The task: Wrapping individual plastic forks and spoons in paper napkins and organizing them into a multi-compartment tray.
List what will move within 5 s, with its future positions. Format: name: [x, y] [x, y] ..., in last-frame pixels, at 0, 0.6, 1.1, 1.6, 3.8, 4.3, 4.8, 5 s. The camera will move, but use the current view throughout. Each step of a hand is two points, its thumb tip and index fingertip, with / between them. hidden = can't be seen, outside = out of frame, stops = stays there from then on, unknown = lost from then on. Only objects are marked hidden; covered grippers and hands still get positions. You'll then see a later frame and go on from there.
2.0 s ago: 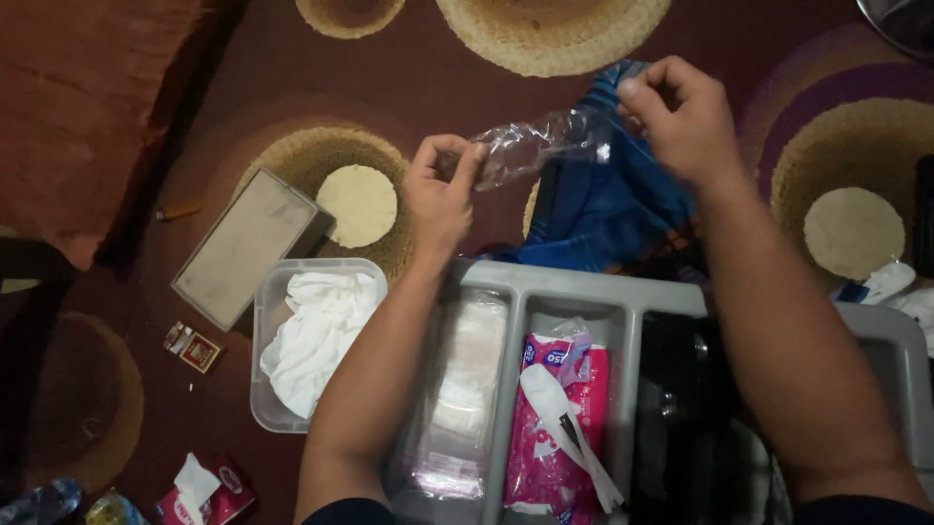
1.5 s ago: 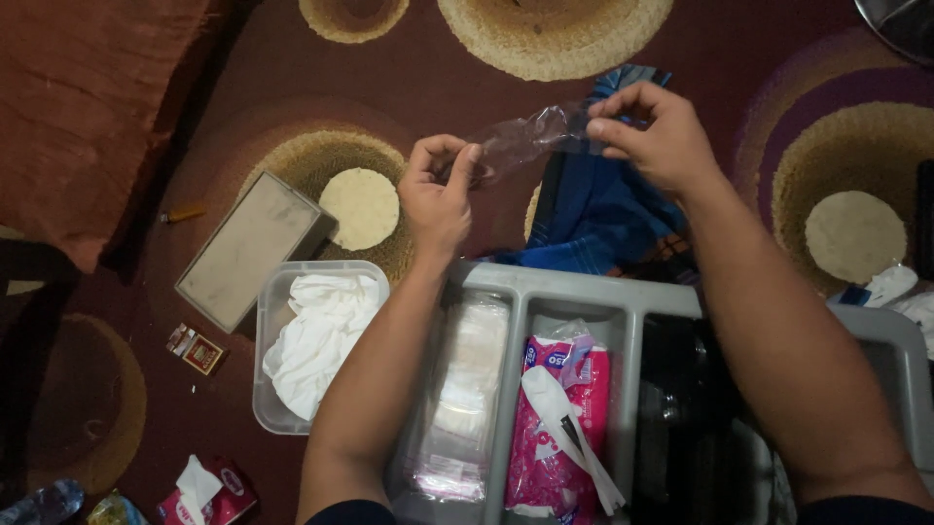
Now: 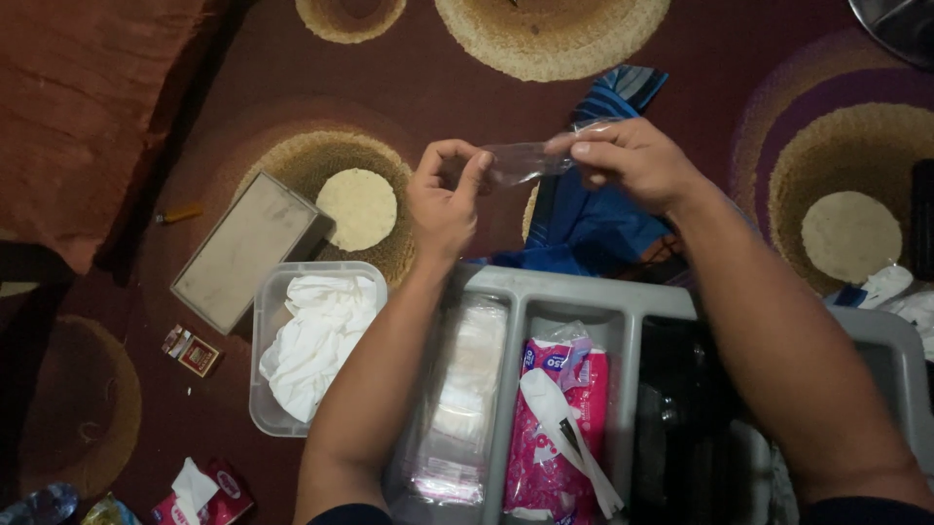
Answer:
crumpled clear plastic sleeve: [534, 157] [536, 152] [533, 149] [535, 154] hidden hidden [204, 364] [204, 364]
left hand: [488, 155]/[482, 157] [491, 159]/[485, 160] [491, 156]/[487, 158] [491, 156]/[483, 158] [228, 304]/[223, 286] [121, 459]/[121, 469] [1, 445]/outside [292, 301]/[274, 274]
right hand: [575, 150]/[557, 147] [547, 201]/[545, 165] [550, 149]/[545, 151] [573, 151]/[545, 142] unknown

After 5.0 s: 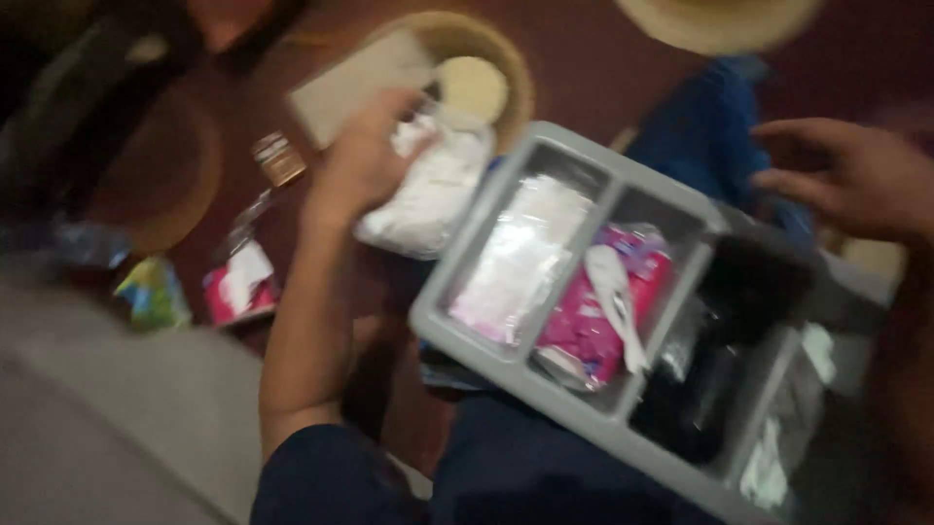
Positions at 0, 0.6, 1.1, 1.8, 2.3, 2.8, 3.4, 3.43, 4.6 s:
napkin-wrapped plastic cutlery: [616, 302] [616, 302] [626, 319] [608, 317] [598, 317] [612, 319] [666, 267] [665, 268] [657, 272]
left hand: [428, 144]/[425, 114] [613, 182]/[614, 169] [617, 285]/[636, 278] [593, 317]/[628, 303] [598, 317]/[617, 314] [610, 317]/[631, 316] [675, 258]/[665, 254] stops
right hand: [766, 193]/[766, 139] [831, 264]/[850, 227] [805, 247]/[800, 235] [804, 234]/[792, 229] [806, 234]/[792, 229] [810, 235]/[813, 214] [699, 282]/[694, 264] [695, 284]/[692, 265] [669, 295]/[669, 284]

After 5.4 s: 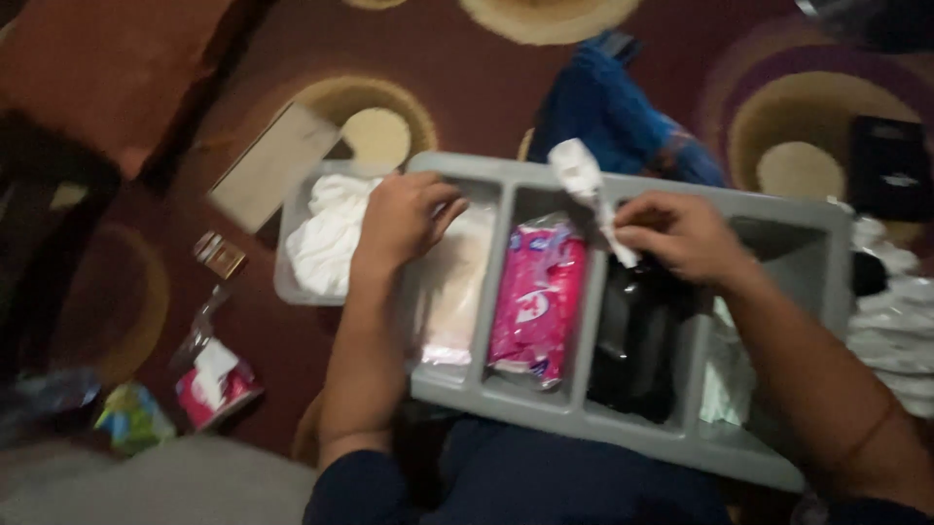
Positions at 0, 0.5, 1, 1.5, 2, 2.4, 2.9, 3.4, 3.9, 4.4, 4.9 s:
napkin-wrapped plastic cutlery: [594, 197] [597, 189] [591, 198] [590, 200] [588, 201] [588, 202] [588, 200] [589, 201] [575, 215] [576, 212] [573, 198]
flat clear plastic sleeve: hidden hidden hidden hidden [456, 265] [457, 259] [457, 247] [460, 238] [483, 219] [503, 230] [515, 227]
left hand: [461, 205]/[456, 203] [468, 207]/[449, 190] [457, 204]/[454, 189] [453, 200]/[458, 190] [446, 177]/[450, 175] [441, 173]/[449, 166] [408, 158]/[403, 146] [404, 162]/[401, 156] [454, 181]/[446, 169] [466, 184]/[460, 172] [471, 183]/[466, 169]
right hand: [623, 240]/[618, 223] [630, 233]/[622, 219] [622, 236]/[618, 219] [620, 238]/[615, 222] [617, 238]/[612, 225] [617, 239]/[611, 226] [619, 237]/[610, 225] [621, 242]/[606, 233] [609, 247]/[594, 237] stops

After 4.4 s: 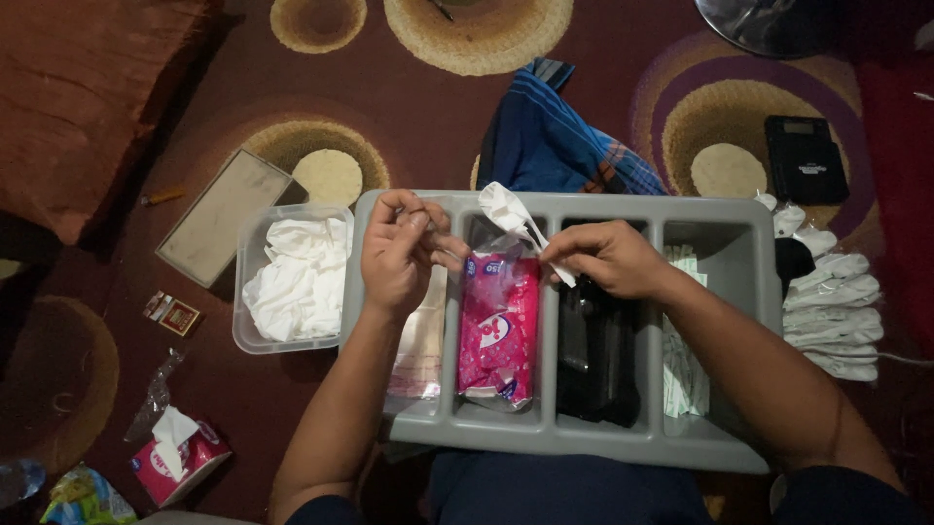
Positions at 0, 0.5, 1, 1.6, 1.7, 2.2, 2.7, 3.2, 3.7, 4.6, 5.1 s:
napkin-wrapped plastic cutlery: [525, 229] [521, 216] [540, 175] [549, 164] [560, 155] [556, 160] [545, 181] [507, 244] [507, 244] [504, 242] [504, 236]
flat clear plastic sleeve: [457, 254] [469, 249] [485, 234] [492, 199] [513, 207] [520, 226] [438, 200] [394, 182] [409, 190] [453, 206] [464, 206]
left hand: [415, 213]/[409, 202] [421, 212]/[414, 199] [448, 217]/[442, 202] [462, 215]/[458, 194] [486, 231]/[484, 206] [535, 269]/[535, 261] [454, 212]/[452, 207] [416, 196]/[413, 188] [434, 205]/[432, 198] [462, 222]/[459, 213] [498, 245]/[488, 248]
right hand: [563, 257]/[544, 256] [559, 259]/[541, 251] [542, 268]/[535, 212] [539, 255]/[545, 195] [548, 246]/[556, 187] [543, 254]/[550, 197] [562, 237]/[553, 215] [546, 280]/[528, 270] stops

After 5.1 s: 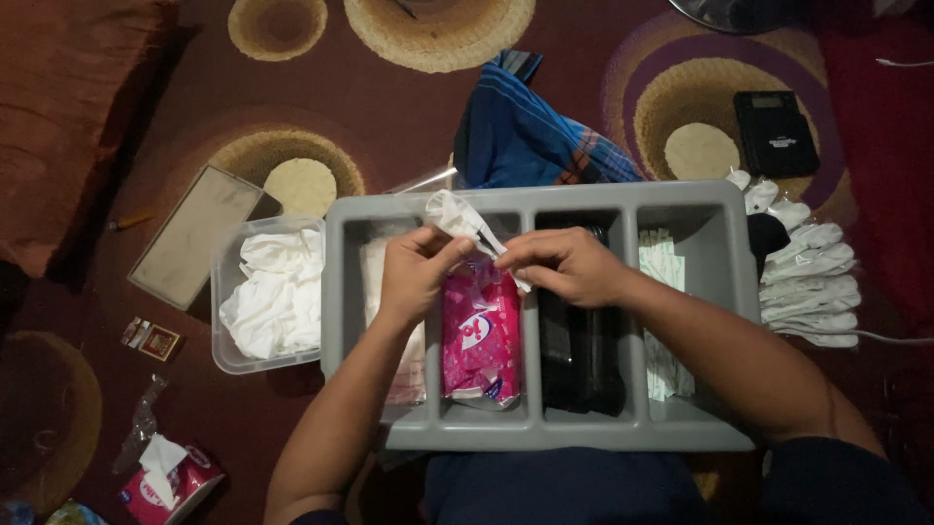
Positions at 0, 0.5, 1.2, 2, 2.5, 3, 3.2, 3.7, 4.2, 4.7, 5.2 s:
napkin-wrapped plastic cutlery: [476, 235] [470, 241] [448, 234] [454, 228] [462, 219] [508, 208] [514, 215] [518, 220] [524, 223] stops
flat clear plastic sleeve: [433, 207] [423, 195] [402, 184] [406, 175] [408, 167] [455, 166] [465, 171] [465, 172] [475, 174] [479, 179] [484, 180]
paper-wrapped toothpick: hidden hidden hidden hidden [663, 230] [583, 259] [583, 263] [579, 285] [579, 280] [578, 274] [555, 254]
left hand: [471, 244]/[462, 247] [483, 246]/[468, 256] [469, 240]/[458, 255] [478, 237]/[461, 251] [475, 232]/[469, 239] [528, 212]/[518, 225] [535, 222]/[524, 238] [542, 228]/[527, 243] [544, 237]/[530, 246] [547, 240]/[530, 248] [549, 243]/[529, 252]
right hand: [522, 268]/[501, 265] [518, 276]/[505, 277] [570, 263]/[567, 225] [653, 255]/[662, 262] [673, 248]/[682, 245] [589, 259]/[586, 252] [588, 263]/[582, 261] [573, 272]/[568, 268] [572, 268]/[565, 263] [572, 262]/[572, 255] [565, 263]/[577, 258]

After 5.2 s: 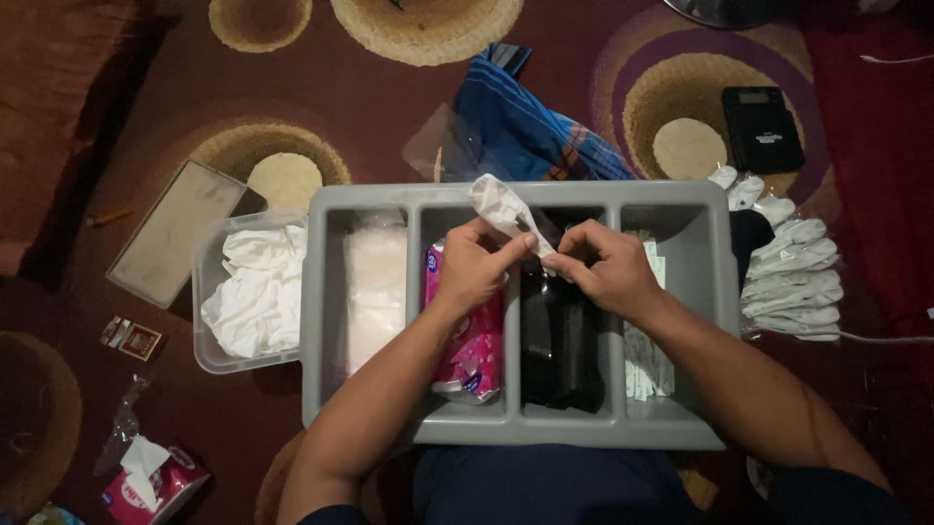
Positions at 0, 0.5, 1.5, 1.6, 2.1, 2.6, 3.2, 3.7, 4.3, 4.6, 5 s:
napkin-wrapped plastic cutlery: [514, 219] [492, 211] [481, 197] [481, 197] [485, 196] [476, 196] [481, 198] [484, 197] [490, 192] [504, 182] [508, 184]
flat clear plastic sleeve: [471, 175] [445, 180] [460, 183] [460, 183] [465, 182] [468, 189] [475, 192] [479, 191] [489, 189] [503, 183] [507, 185]
paper-wrapped toothpick: [543, 249] [539, 242] [522, 229] [522, 229] [514, 229] [503, 225] [506, 228] [510, 232] [511, 230] [521, 221] [523, 224]
left hand: [537, 239]/[517, 247] [518, 222]/[502, 236] [528, 231]/[512, 249] [528, 231]/[512, 248] [540, 233]/[526, 241] [546, 241]/[533, 247] [550, 246]/[535, 249] [552, 250]/[538, 248] [547, 259]/[526, 270] [533, 239]/[527, 237] [536, 244]/[526, 242]
right hand: [553, 258]/[565, 253] [560, 254]/[566, 240] [574, 245]/[582, 232] [574, 245]/[579, 234] [563, 252]/[569, 241] [557, 253]/[566, 243] [555, 251]/[563, 222] [549, 258]/[555, 225] [549, 260]/[550, 234] stops

